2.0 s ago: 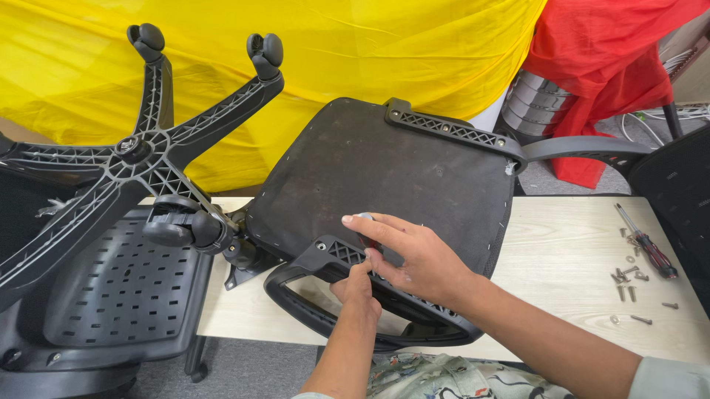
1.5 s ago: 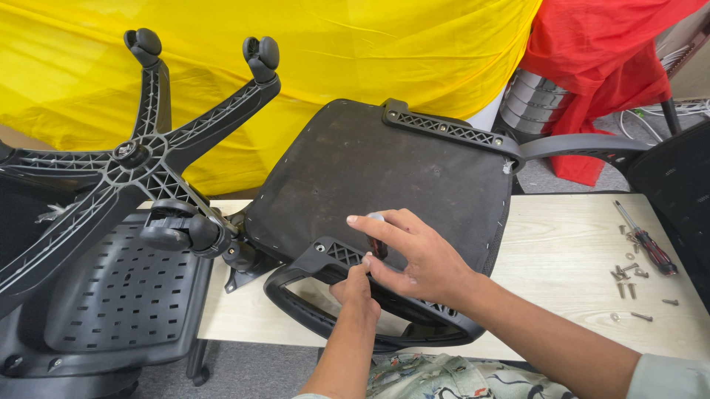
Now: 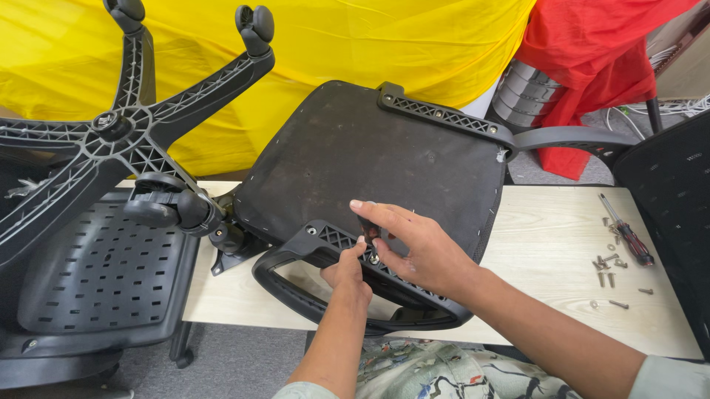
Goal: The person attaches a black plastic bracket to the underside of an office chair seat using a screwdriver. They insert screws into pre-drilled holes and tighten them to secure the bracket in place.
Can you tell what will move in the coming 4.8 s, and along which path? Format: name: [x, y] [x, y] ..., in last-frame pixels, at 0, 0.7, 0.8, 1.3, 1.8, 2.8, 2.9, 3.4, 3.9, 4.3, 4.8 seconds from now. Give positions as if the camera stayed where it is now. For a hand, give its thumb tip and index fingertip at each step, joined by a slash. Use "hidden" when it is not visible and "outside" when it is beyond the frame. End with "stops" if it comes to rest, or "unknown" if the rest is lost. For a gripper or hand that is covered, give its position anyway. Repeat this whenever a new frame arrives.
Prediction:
slim red and black screwdriver: [369, 229] [373, 225] [372, 223] [382, 220] [370, 229] [373, 230] [375, 236] [372, 238] [380, 217] stops
left hand: [364, 241]/[349, 242] [363, 243]/[344, 248] [363, 242]/[344, 247] [362, 242]/[345, 249] [363, 239]/[339, 254] [362, 238]/[343, 248] [363, 238]/[343, 247] [360, 238]/[333, 252] [358, 234]/[355, 247] stops
right hand: [377, 246]/[354, 203] [379, 238]/[357, 195] [375, 239]/[353, 197] [367, 237]/[364, 196] [381, 231]/[370, 219] [378, 231]/[375, 211] [382, 232]/[375, 217] [390, 226]/[378, 218] [396, 222]/[385, 212] [398, 220]/[384, 211] [398, 209]/[389, 206]

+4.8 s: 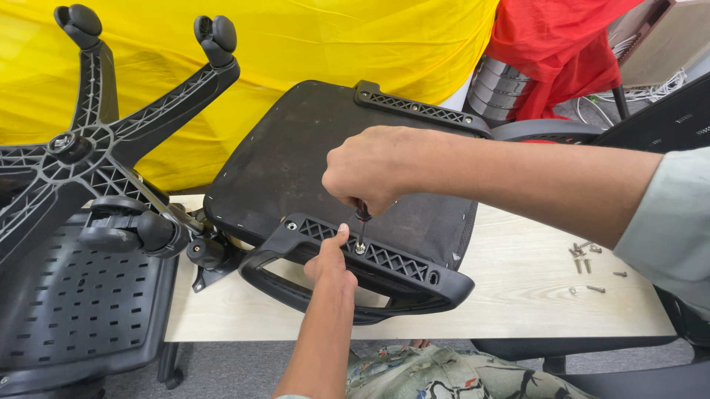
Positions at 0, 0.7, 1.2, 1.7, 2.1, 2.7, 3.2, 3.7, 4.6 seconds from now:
slim red and black screwdriver: [363, 212] [365, 209] [342, 205] [342, 217] [349, 218] [368, 212] [361, 219] [367, 217] [375, 211]
left hand: [346, 226]/[338, 244] [346, 231]/[340, 246] [347, 239]/[343, 242] [355, 241]/[350, 239] [357, 241]/[352, 241] [349, 240]/[344, 247] [355, 244]/[347, 244] [352, 235]/[350, 247] [350, 233]/[341, 249]
right hand: [378, 202]/[369, 200] [373, 204]/[357, 185] [333, 225]/[326, 191] [336, 238]/[328, 197] [352, 259]/[327, 219] [361, 235]/[362, 169] [358, 244]/[347, 190] [358, 241]/[360, 181] [373, 231]/[373, 171]

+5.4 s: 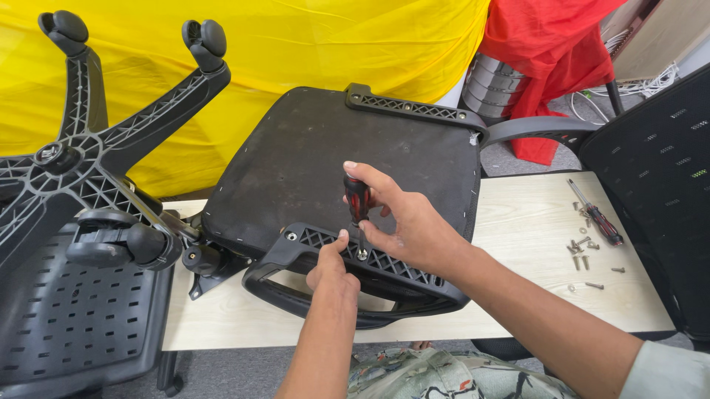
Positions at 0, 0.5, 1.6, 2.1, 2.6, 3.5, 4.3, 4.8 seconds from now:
slim red and black screwdriver: [358, 206] [363, 203] [400, 191] [373, 204] [352, 212] [408, 182] [478, 202] [506, 254]
right hand: [364, 228]/[351, 163] [362, 222]/[356, 160] [396, 204]/[422, 144] [372, 222]/[378, 167] [349, 237]/[339, 189] [426, 172]/[449, 166] [494, 199]/[489, 207] [528, 265]/[509, 263]

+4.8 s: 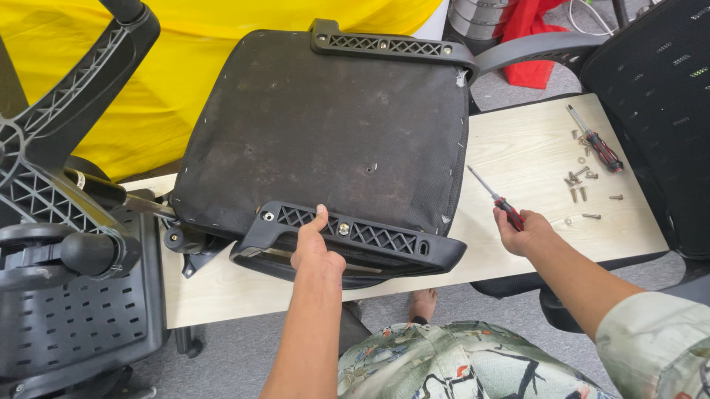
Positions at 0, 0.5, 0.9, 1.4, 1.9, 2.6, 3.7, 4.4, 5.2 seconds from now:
slim red and black screwdriver: [501, 204] [488, 216] [515, 179] stops
thick red and black screwdriver: [598, 143] [598, 143] [598, 143] [598, 143] [598, 143] [584, 147] [440, 149] [359, 186] [331, 199]
black plastic armrest bracket: [346, 243] [346, 242] [347, 241] [340, 240] [330, 244] [333, 247] [342, 252] [345, 244] [348, 245]
left hand: [323, 208]/[319, 230] [324, 205]/[322, 227] [323, 204]/[317, 224] [317, 205]/[314, 215] [307, 206]/[315, 213] [308, 211]/[313, 218] [318, 217]/[318, 232] [325, 210]/[324, 234] [328, 209]/[329, 224]
right hand: [524, 213]/[504, 212] [508, 223]/[494, 218] [505, 234]/[495, 233] [536, 211]/[525, 214] [571, 178]/[579, 168] [580, 179]/[584, 160] [483, 116]/[472, 124] [362, 197]/[360, 159] [340, 214]/[316, 174]

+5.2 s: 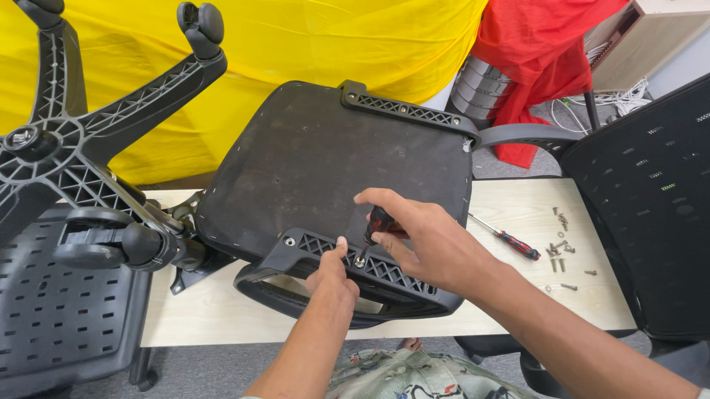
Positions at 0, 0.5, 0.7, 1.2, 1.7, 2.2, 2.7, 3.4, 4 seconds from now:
thick red and black screwdriver: [378, 225] [380, 225] [385, 228] [368, 228] [360, 232] [368, 234] [365, 211] [360, 190] [354, 184]
black plastic armrest bracket: [355, 277] [353, 277] [352, 277] [351, 273] [352, 275] [348, 275] [346, 268] [345, 261] [346, 260]
silver screw: [359, 262] [359, 261] [359, 262] [357, 257] [360, 260] [354, 260] [349, 250] [353, 243] [352, 244]
left hand: [342, 240]/[338, 254] [339, 240]/[337, 255] [338, 240]/[334, 258] [339, 235]/[335, 255] [342, 239]/[338, 257] [335, 238]/[335, 255] [334, 229]/[332, 246] [334, 220]/[327, 236] [335, 221]/[328, 234]
right hand: [376, 241]/[362, 202] [372, 240]/[373, 205] [373, 240]/[381, 209] [379, 234]/[374, 222] [372, 227]/[364, 224] [380, 245]/[381, 215] [382, 213]/[371, 201] [372, 197]/[356, 184] [331, 172]/[335, 159]

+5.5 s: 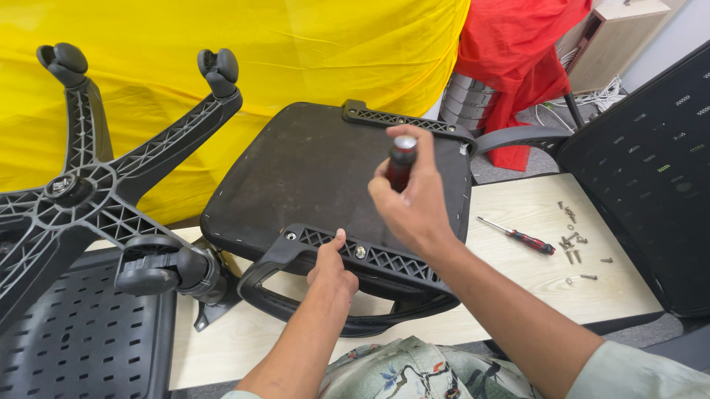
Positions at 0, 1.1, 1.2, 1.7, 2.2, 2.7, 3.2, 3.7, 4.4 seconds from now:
thick red and black screwdriver: [401, 166] [382, 242] [389, 234] [390, 216] [410, 206] [505, 232] [512, 226] [509, 229] [479, 245]
silver screw: [361, 253] [362, 251] [363, 244] [364, 228] [373, 221] [475, 212] [477, 210] [473, 211] [439, 233]
left hand: [340, 233]/[337, 249] [341, 233]/[337, 259] [342, 234]/[337, 261] [342, 234]/[340, 243] [341, 238]/[338, 251] [328, 242]/[330, 249] stops
right hand: [375, 179]/[391, 132] [361, 251]/[364, 244] [361, 246]/[364, 238] [361, 235]/[370, 226] [380, 216]/[382, 212] [477, 216]/[477, 210] [480, 212]/[479, 210] [478, 213]/[477, 213] [447, 237]/[447, 235]

